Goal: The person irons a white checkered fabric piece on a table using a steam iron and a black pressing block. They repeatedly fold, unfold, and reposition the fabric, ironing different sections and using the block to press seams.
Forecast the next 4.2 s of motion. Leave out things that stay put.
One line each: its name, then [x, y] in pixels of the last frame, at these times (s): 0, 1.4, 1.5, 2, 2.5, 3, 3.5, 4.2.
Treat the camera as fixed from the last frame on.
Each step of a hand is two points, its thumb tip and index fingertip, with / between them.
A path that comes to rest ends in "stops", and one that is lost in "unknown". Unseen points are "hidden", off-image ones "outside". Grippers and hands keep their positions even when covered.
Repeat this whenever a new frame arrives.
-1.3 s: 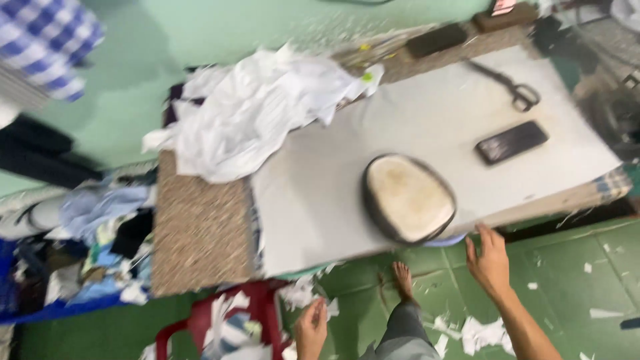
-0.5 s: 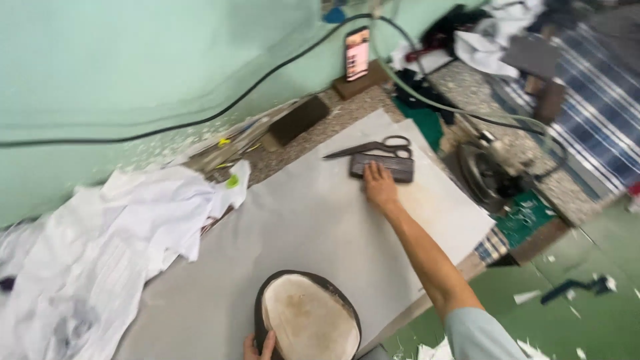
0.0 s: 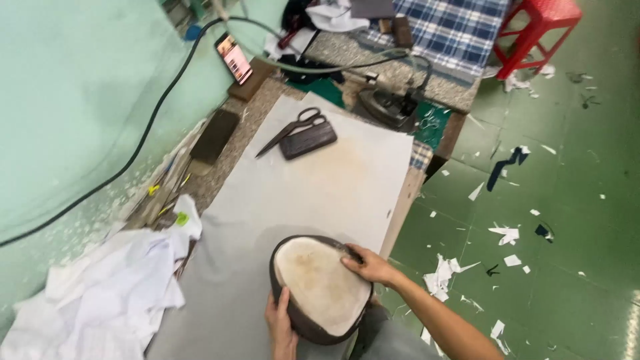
oval pressing pad with beige top: [320, 288] outside stops
white checkered fabric piece: [85, 315] [331, 271] [332, 256] [342, 248] [370, 261] [351, 312] [188, 255] [298, 229]
left hand: [283, 288]/[279, 281] [299, 330]/[269, 325] [313, 313]/[282, 312] [304, 326]/[297, 332] [353, 343]/[335, 338] outside outside [407, 251]/[400, 234]
right hand: [341, 259]/[344, 246] [321, 187]/[313, 171] [318, 168]/[312, 153] [298, 235]/[279, 224] [350, 316]/[350, 301] [415, 256]/[392, 268] [315, 84]/[296, 74] [306, 310]/[270, 326]

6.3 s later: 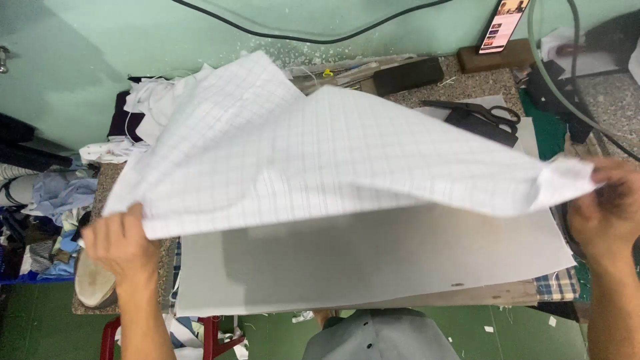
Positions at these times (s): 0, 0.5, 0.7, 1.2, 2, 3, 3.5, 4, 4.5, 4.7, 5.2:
white checkered fabric piece: [315, 155] [329, 211] [331, 221] [325, 188] [317, 204] [323, 158] [329, 226] [325, 230] [326, 235] [329, 233] [324, 234]
left hand: [147, 198]/[137, 207] [203, 298]/[217, 289] [199, 322]/[215, 306] [243, 209]/[223, 192] [234, 249]/[235, 235] [159, 217]/[161, 203] [217, 277]/[217, 266] [240, 273]/[234, 267] [281, 277]/[273, 276] [338, 245]/[332, 227] [367, 250]/[355, 228]
right hand: [578, 179]/[589, 180] [482, 271]/[474, 262] [489, 287]/[480, 279] [453, 185]/[473, 158] [492, 225]/[487, 227] [553, 182]/[527, 167] [491, 264]/[470, 253] [482, 265]/[482, 253] [439, 274]/[446, 267] [385, 250]/[384, 233] [441, 199]/[451, 182]

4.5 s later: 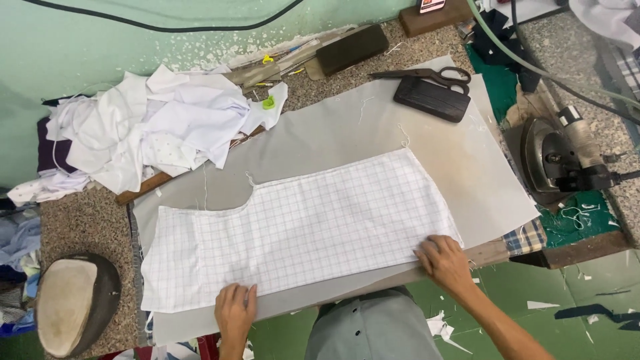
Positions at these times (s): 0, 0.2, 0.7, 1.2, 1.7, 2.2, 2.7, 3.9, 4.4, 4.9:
black pressing block: [432, 99] [432, 99] [432, 99] [432, 99] [432, 99] [432, 99] [432, 99] [347, 258] [209, 230] [204, 282]
white checkered fabric piece: [300, 232] [303, 230] [298, 231] [315, 231] [307, 233] stops
steam iron: [558, 157] [558, 157] [558, 157] [558, 157] [558, 157] [558, 157] [561, 158] [545, 163] [379, 221] [251, 221]
left hand: [259, 287]/[251, 286] [311, 243]/[301, 226] [341, 242]/[326, 222] [229, 216]/[214, 204] [279, 203]/[269, 191] [306, 224]/[300, 203] [430, 142]/[433, 127] [361, 269]/[351, 245] [230, 227]/[205, 219] [238, 281]/[216, 270]
right hand: [415, 253]/[420, 244] [358, 240]/[354, 223] [407, 176]/[413, 157] [380, 200]/[381, 184] [338, 194]/[343, 178] [525, 222]/[553, 216] [567, 189]/[600, 158] [544, 142]/[550, 142] [364, 218]/[367, 192] [211, 232]/[229, 216]

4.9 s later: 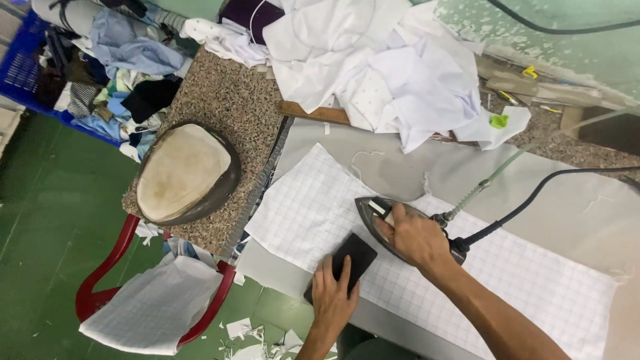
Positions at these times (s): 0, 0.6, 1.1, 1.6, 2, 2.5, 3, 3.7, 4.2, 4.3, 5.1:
black pressing block: [341, 268] [342, 257] [371, 290] [349, 263] [382, 273] [382, 261] [374, 246] [430, 233] [498, 236] [498, 236] [409, 228]
steam iron: [402, 230] [394, 203] [406, 219] [518, 301] [584, 339] [481, 290] [433, 220] [473, 249] [541, 278] [552, 283] [555, 289]
left hand: [357, 280]/[348, 257] [362, 269]/[349, 246] outside/[455, 357] [383, 274]/[365, 249] [409, 292]/[405, 265] [402, 273]/[402, 248] [392, 254]/[381, 230] [433, 251]/[454, 232] [499, 260]/[522, 244] [498, 260]/[520, 244] [505, 320]/[502, 316]
right hand: [376, 224]/[398, 217] [369, 189]/[387, 185] [394, 210]/[413, 212] [554, 305]/[563, 312] [639, 358]/outside [501, 306]/[504, 285] [421, 202]/[444, 204] [492, 233]/[510, 244] [580, 260]/[598, 273] [592, 264]/[609, 277] [579, 309]/[588, 297]

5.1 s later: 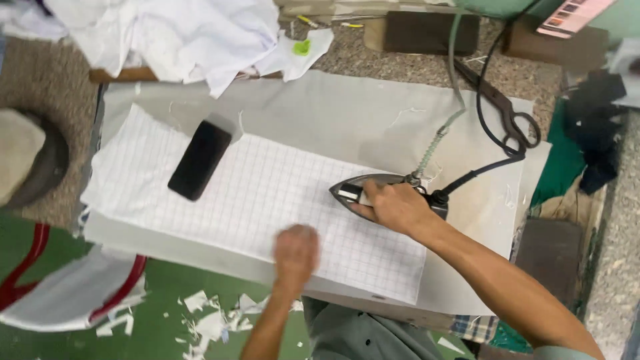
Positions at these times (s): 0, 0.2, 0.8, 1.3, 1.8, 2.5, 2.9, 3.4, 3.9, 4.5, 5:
black pressing block: [200, 160] [200, 160] [200, 160] [200, 160] [200, 160] [200, 160] [201, 157] [344, 259] [420, 263] [374, 253] [384, 257]
steam iron: [385, 199] [331, 224] [376, 300] [429, 326] [424, 313] [415, 278] [438, 248] [421, 224] [435, 182] [335, 172] [177, 144]
left hand: [315, 232]/[314, 230] [422, 284]/[407, 262] [474, 315]/[451, 290] [473, 352]/[467, 337] outside [305, 259]/[304, 250] [222, 161]/[190, 139] [340, 276]/[359, 250] [402, 268]/[402, 235] [233, 183]/[219, 159] [184, 171]/[171, 152]
right hand: [353, 207]/[371, 195] [309, 238]/[310, 219] [344, 285]/[359, 269] [396, 305]/[411, 291] [391, 294]/[410, 279] [388, 279]/[402, 258] [431, 218]/[449, 229] [408, 203]/[426, 210] [410, 168]/[431, 168] [319, 177]/[338, 163] [169, 146]/[191, 137]

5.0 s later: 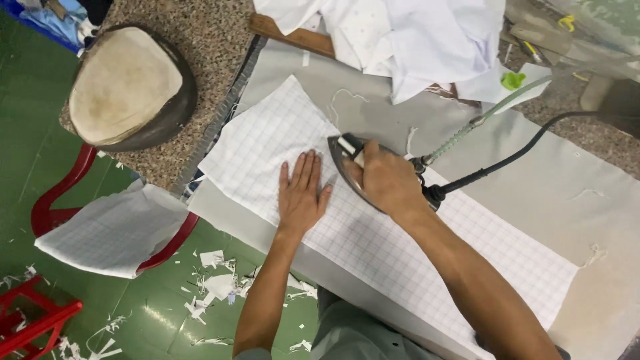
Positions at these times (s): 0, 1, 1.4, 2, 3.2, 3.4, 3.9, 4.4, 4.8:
black pressing block: outside outside outside [614, 350] [467, 275] [471, 276] [482, 280] [479, 274] [433, 255]
large tailor's scissors: outside outside outside outside outside outside [588, 339] [618, 344] [524, 243]
steam iron: [375, 175] [586, 292] outside outside outside outside outside outside hidden
left hand: [333, 185]/[321, 157] [501, 354]/[517, 335] [505, 359]/[534, 350] [567, 330]/[575, 304] [441, 266]/[427, 248] [444, 265]/[430, 248] [447, 266]/[442, 253] [450, 267]/[437, 249] [416, 258]/[406, 237]
right hand: [349, 166]/[370, 159] [586, 277]/[598, 283] outside outside outside outside/[627, 345] outside/[564, 355] outside [539, 282]/[538, 278]

